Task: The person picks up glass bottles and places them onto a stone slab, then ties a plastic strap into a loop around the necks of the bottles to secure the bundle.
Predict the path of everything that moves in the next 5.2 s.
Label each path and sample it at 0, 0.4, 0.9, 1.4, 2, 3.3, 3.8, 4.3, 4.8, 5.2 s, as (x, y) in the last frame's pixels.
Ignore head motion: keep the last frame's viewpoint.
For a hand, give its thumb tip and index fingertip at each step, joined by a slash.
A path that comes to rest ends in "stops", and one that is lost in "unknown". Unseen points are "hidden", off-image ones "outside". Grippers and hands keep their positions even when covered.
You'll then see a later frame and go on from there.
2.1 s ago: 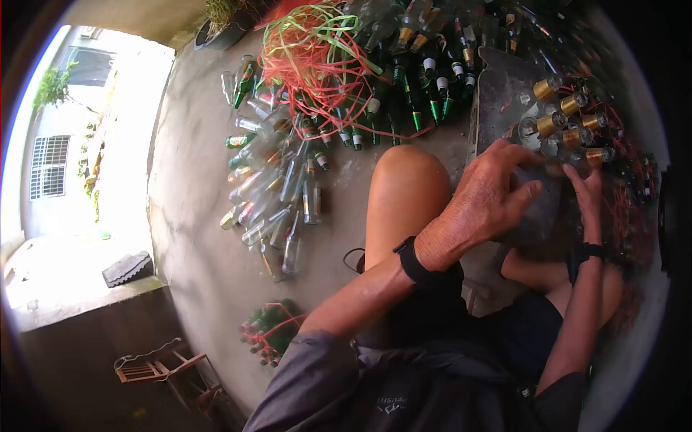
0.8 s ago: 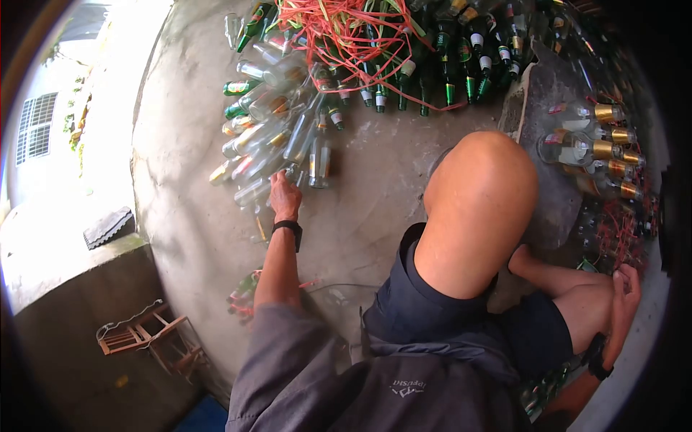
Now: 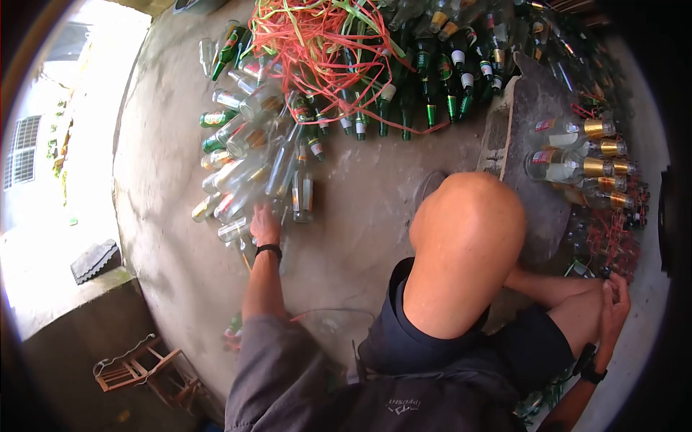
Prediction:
clear glass bottle: (238, 228) (243, 229) (235, 219) (265, 212) (578, 221) (602, 245) (599, 232) (602, 232) (598, 229) (588, 227)
left hand: (270, 216)/(271, 207) (273, 227)/(269, 218) (236, 230)/(230, 221) (248, 219)/(243, 203) (579, 263)/(594, 204) (549, 271)/(556, 241) (544, 267)/(553, 241) (541, 265)/(552, 239) (529, 265)/(537, 240) (442, 279)/(449, 271)
right hand: (609, 285)/(611, 276) (605, 288)/(611, 277) (607, 293)/(613, 282) (601, 304)/(609, 295) (581, 321)/(604, 305) (603, 242)/(610, 234) (603, 227)/(609, 221) (604, 227)/(610, 219) (601, 228)/(608, 219) (595, 232)/(604, 224)

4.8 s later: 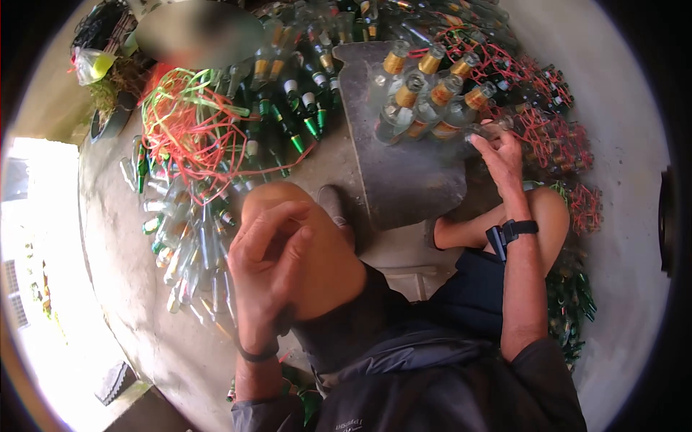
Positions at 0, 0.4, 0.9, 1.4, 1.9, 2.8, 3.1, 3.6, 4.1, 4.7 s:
clear glass bottle: (207, 242) (207, 242) (207, 242) (207, 242) (206, 229) (207, 234) (209, 246) (175, 249) (359, 124) (486, 222)
left hand: (303, 228)/(296, 207) (258, 270)/(260, 263) (241, 285)/(234, 281) (214, 255)/(199, 250) (217, 249)/(202, 243) (217, 254)/(205, 251) (223, 269)/(211, 267) (203, 272)/(182, 263) (392, 274)/(341, 189) (452, 262)/(457, 205)
right hand: (474, 138)/(482, 124) (476, 145)/(490, 130) (487, 183)/(492, 172) (504, 215)/(503, 204) (497, 211)/(497, 203) (490, 213)/(491, 206) (489, 216)/(489, 209) (486, 222)/(484, 212) (501, 232)/(512, 197) (546, 201)/(546, 172)

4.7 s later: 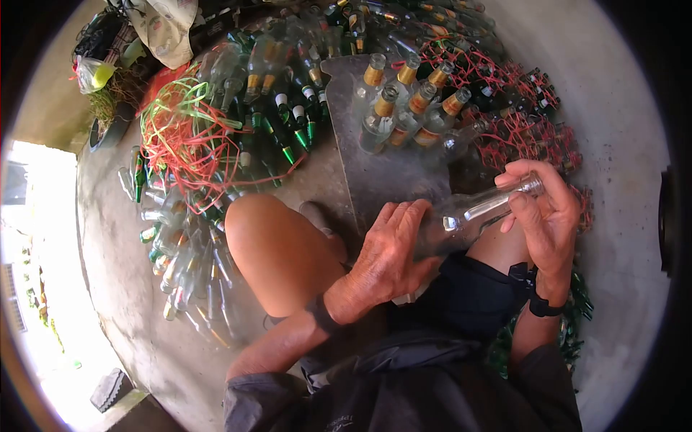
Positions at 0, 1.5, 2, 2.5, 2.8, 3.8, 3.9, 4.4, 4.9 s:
clear glass bottle: (460, 219) (424, 145) (421, 144) (420, 144) (426, 140) stops
clear glass bottle: (224, 312) (224, 312) (224, 312) (224, 312) (224, 312) (224, 312) (224, 312) (224, 301) (231, 299)
left hand: (429, 258)/(429, 204) (379, 205)/(365, 183) (379, 208)/(365, 187) (305, 281)/(303, 258) (243, 301)/(248, 296) (236, 313)/(220, 309) (237, 312)/(220, 309) (248, 314)/(232, 318) (257, 307)/(246, 315)
right hand: (512, 192)/(511, 164) (429, 132)/(436, 118) (435, 127)/(438, 113) (440, 128)/(443, 103) (458, 126)/(465, 99) (516, 176)/(516, 159) (515, 176)/(514, 160) (509, 178)/(509, 164) (503, 185)/(502, 173)

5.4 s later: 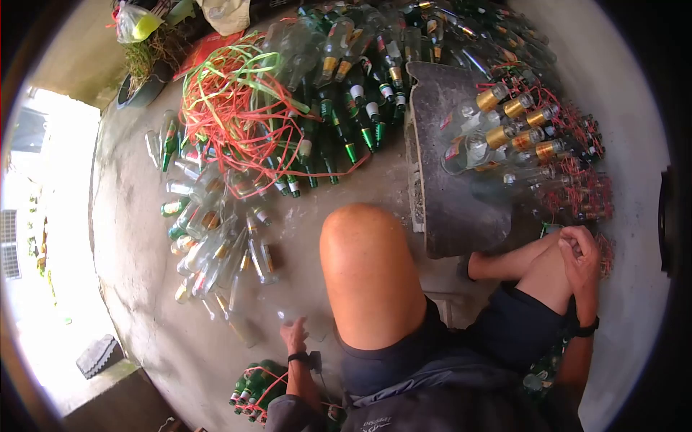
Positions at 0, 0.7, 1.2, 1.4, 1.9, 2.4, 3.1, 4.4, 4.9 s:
clear glass bottle: (283, 309) (245, 315) (546, 197) (520, 182) (503, 177) (496, 177) stops
left hand: (303, 318)/(296, 320) (257, 301)/(209, 252) (529, 223)/(504, 179) (508, 208)/(491, 175) (494, 198)/(476, 164) (487, 197)/(470, 163) (482, 201)/(467, 165) (445, 141)/(442, 133) (450, 160)/(441, 140)
right hand: (564, 243)/(566, 232) (574, 254)/(580, 246) (576, 258)/(583, 252) (577, 260)/(584, 254) (578, 265)/(586, 256) (577, 264)/(585, 253) (605, 191)/(590, 180) (524, 163)/(520, 141) (515, 156)/(509, 142)

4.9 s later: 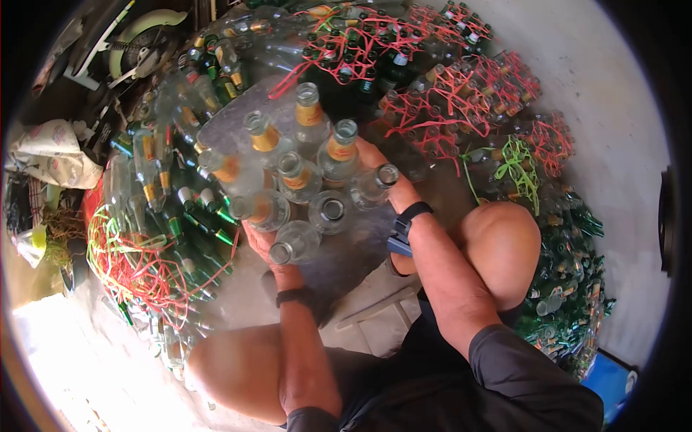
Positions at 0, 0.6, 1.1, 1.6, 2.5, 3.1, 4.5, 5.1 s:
right hand: (339, 155)/(329, 138) (340, 155)/(329, 137) (362, 139)/(336, 143) (379, 151)/(352, 155) (383, 154)/(371, 158) (382, 152)/(367, 153) (495, 248)/(484, 223) (479, 258)/(473, 241)

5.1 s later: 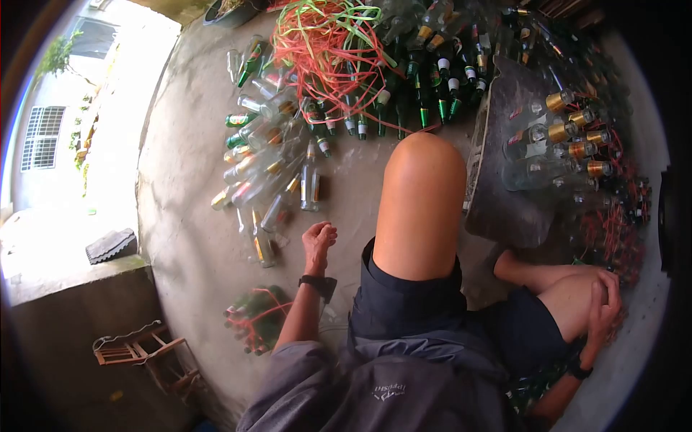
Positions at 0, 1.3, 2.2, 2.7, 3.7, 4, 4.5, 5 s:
green plastic strap: (330, 27) (335, 16) (342, 21) (336, 58) (363, 141) (379, 170) (399, 130) (398, 127)
left hand: (328, 223)/(330, 220) (378, 43)/(377, 34) (369, 28)/(370, 20) (329, 96)/(326, 79) (331, 186)/(344, 139) (296, 132)/(300, 126) (256, 87)/(255, 83) (220, 73)/(221, 64)
right hand: (600, 283)/(601, 274) (596, 281)/(599, 277) (599, 284)/(602, 277) (594, 285)/(599, 275) (411, 247)/(406, 225) (454, 230)/(452, 232) (589, 207)/(573, 230) (598, 235)/(596, 246)

